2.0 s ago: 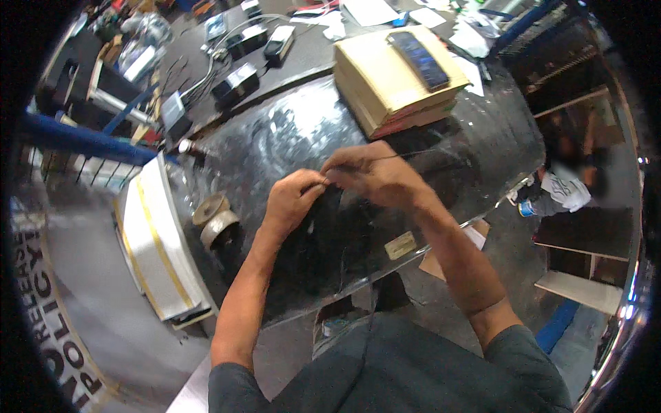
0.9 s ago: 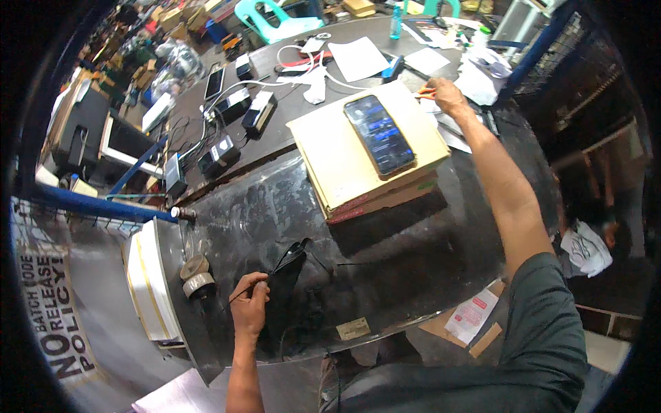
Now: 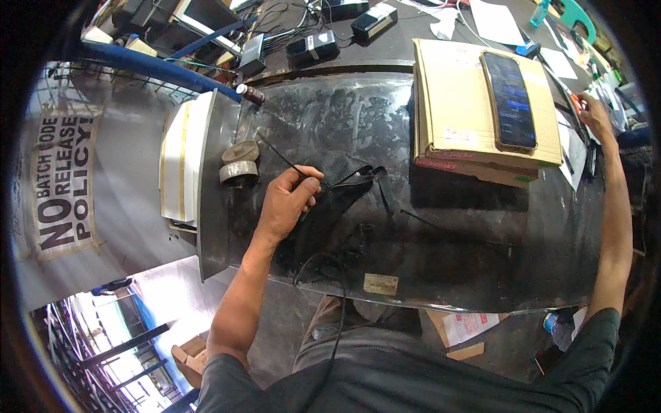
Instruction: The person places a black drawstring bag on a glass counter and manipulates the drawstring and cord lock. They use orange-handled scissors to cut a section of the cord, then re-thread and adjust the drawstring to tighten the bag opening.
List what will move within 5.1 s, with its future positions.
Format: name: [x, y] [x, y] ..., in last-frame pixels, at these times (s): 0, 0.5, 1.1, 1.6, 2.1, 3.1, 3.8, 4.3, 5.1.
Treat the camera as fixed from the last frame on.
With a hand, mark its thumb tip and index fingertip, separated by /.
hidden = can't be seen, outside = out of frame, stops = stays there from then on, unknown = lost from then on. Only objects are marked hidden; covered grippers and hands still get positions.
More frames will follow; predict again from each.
orange-handled scissors: [574, 105] [519, 285] [393, 333] [382, 315] [321, 238] [321, 218] [416, 265] [448, 265] [450, 263]
black mesh bag: [328, 201] [315, 209] [315, 209] [315, 209] [317, 211] [317, 206] [320, 194] stops
black zip tie: [289, 163] [305, 215] [305, 215] [329, 169] [274, 162] [281, 161] [309, 147] [316, 129] hidden
left hand: [317, 182]/[320, 177] [343, 268]/[350, 251] [396, 338]/[396, 330] [324, 190]/[335, 165] [321, 178]/[323, 172] [320, 175]/[320, 169] [311, 150]/[312, 145] [319, 133]/[324, 128] [323, 222]/[328, 213]
right hand: [584, 111]/[580, 95] [525, 296]/[526, 265] [379, 348]/[386, 322] [392, 337]/[370, 307] [341, 256]/[307, 244] [326, 234]/[307, 223] [414, 291]/[427, 277] [454, 286]/[457, 275] [493, 198]/[505, 202]

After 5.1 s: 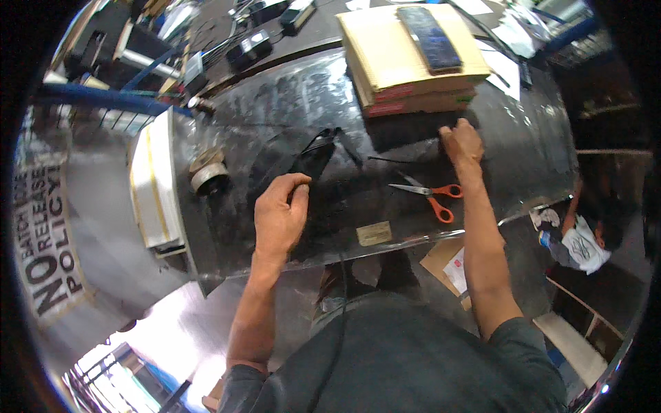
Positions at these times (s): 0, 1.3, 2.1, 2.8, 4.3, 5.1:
black zip tie: [408, 162] [410, 163] [369, 187] [327, 213] [336, 199] hidden
black zip tie: [442, 145] [433, 165] stops
left hand: [303, 187]/[304, 178] [424, 167]/[426, 154] [320, 173]/[317, 162] [299, 213]/[284, 202] [291, 204]/[288, 192] [282, 191]/[281, 191]
right hand: [445, 128]/[458, 130] [474, 170]/[474, 166] [503, 198]/[500, 180] [316, 214]/[318, 214] [306, 198]/[306, 197] [307, 183]/[308, 171]

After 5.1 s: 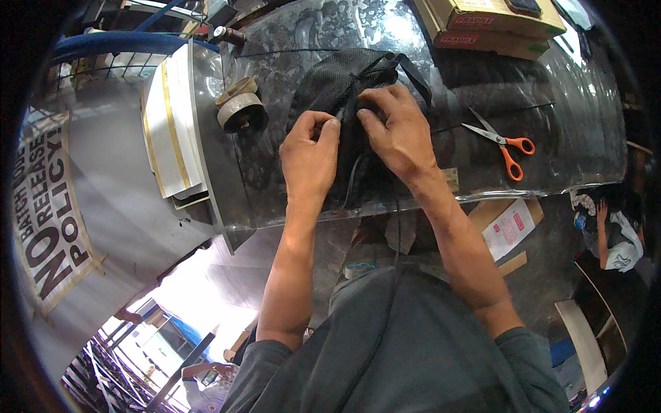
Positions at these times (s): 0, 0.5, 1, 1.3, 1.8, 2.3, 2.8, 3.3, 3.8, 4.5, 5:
black zip tie: hidden hidden hidden [405, 109] [412, 104] [412, 106] [345, 114] [351, 108] [347, 120] [361, 118] [346, 129]
left hand: [334, 120]/[332, 122] [330, 118]/[322, 104] [318, 114]/[317, 110] [313, 111]/[313, 108] [309, 111]/[314, 105] [312, 111]/[318, 102] [307, 99]/[311, 99] [276, 86]/[278, 80] [268, 82]/[271, 76] [330, 112]/[335, 109] [337, 125]/[345, 129]
right hand: [368, 112]/[367, 98] [349, 115]/[345, 113] [349, 125]/[352, 126] [341, 122]/[340, 122] [339, 118]/[343, 115] [336, 115]/[338, 114] [364, 108]/[362, 95] [423, 132]/[427, 115] [374, 138]/[371, 130] [388, 127]/[375, 121] [364, 130]/[354, 124]

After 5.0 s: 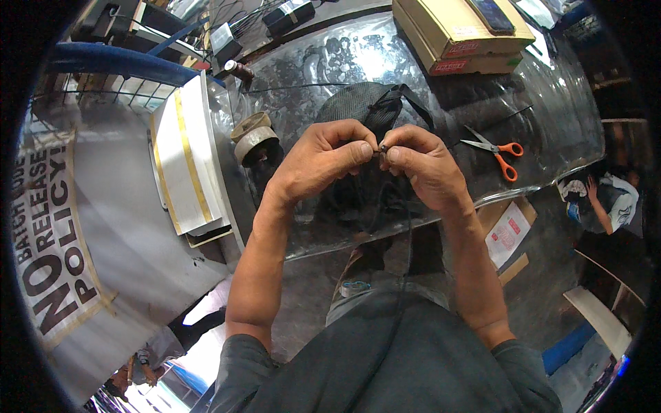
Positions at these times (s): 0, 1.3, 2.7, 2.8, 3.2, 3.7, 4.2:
black mesh bag: [359, 129] [349, 135] [359, 143] [360, 143] [360, 143] [362, 145] [357, 150]
black zip tie: [377, 152] [380, 156] [380, 138] [383, 140] [385, 139] [381, 132] [362, 134]
left hand: [372, 148]/[374, 152] [370, 155]/[370, 162] [362, 148]/[364, 137] [359, 149]/[362, 138] [355, 149]/[355, 140] stops
right hand: [393, 151]/[382, 147] [384, 158]/[378, 158] [392, 144]/[399, 153] [399, 146]/[405, 158] [409, 148]/[415, 166] [404, 141]/[418, 155] [359, 147]/[374, 155]

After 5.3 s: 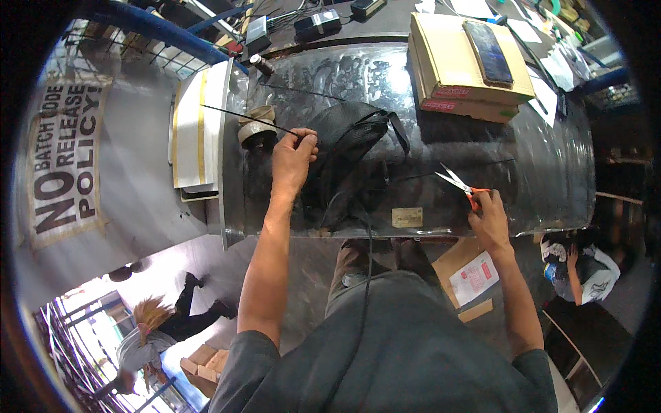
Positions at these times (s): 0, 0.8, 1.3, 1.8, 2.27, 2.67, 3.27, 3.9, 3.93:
orange-handled scissors: [467, 190] [465, 190] [471, 205] [458, 212] [410, 170] [366, 157] [353, 155] stops
black zip tie: [253, 120] [255, 112] [358, 163] [358, 163] [297, 163] [245, 165] [245, 153] [259, 143] [258, 144]
left hand: [313, 135]/[315, 135] [305, 143]/[306, 144] [472, 194]/[479, 183] [452, 201]/[450, 198] [321, 158]/[316, 139] [312, 150]/[309, 148] [314, 149]/[313, 147] [320, 144]/[317, 146] [319, 144]/[316, 146]
right hand: [473, 214]/[474, 194] [477, 208]/[476, 188] [477, 216]/[476, 197] [467, 229]/[459, 202] [428, 196]/[421, 164] [392, 176]/[380, 150] [382, 170]/[367, 146] [377, 172]/[374, 159] [376, 171]/[373, 159]

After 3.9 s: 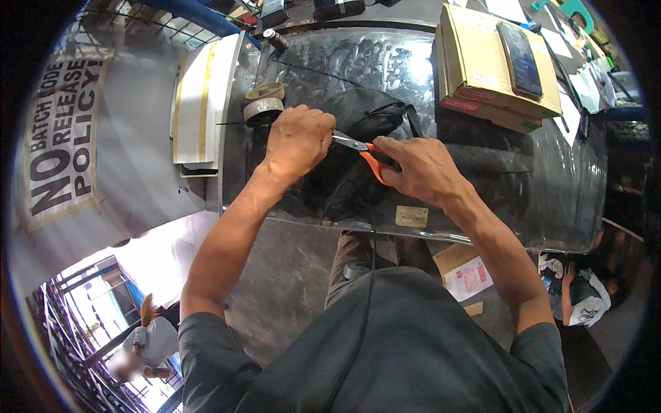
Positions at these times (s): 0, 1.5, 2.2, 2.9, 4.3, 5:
orange-handled scissors: [365, 148] [518, 202] stops
black zip tie: [263, 124] [308, 82] stops
black zip tie: [480, 171] [482, 167] [470, 177] [460, 187] [400, 212] [394, 216]
left hand: [328, 129]/[324, 132] [442, 172]/[441, 169] [441, 192]/[444, 185] [423, 209]/[426, 201] [325, 179]/[322, 171] [326, 181]/[324, 174]
right hand: [385, 166]/[383, 152] [522, 221]/[530, 207] [494, 161]/[484, 153] [522, 159]/[516, 142] [352, 183]/[356, 182] [346, 188]/[352, 187]

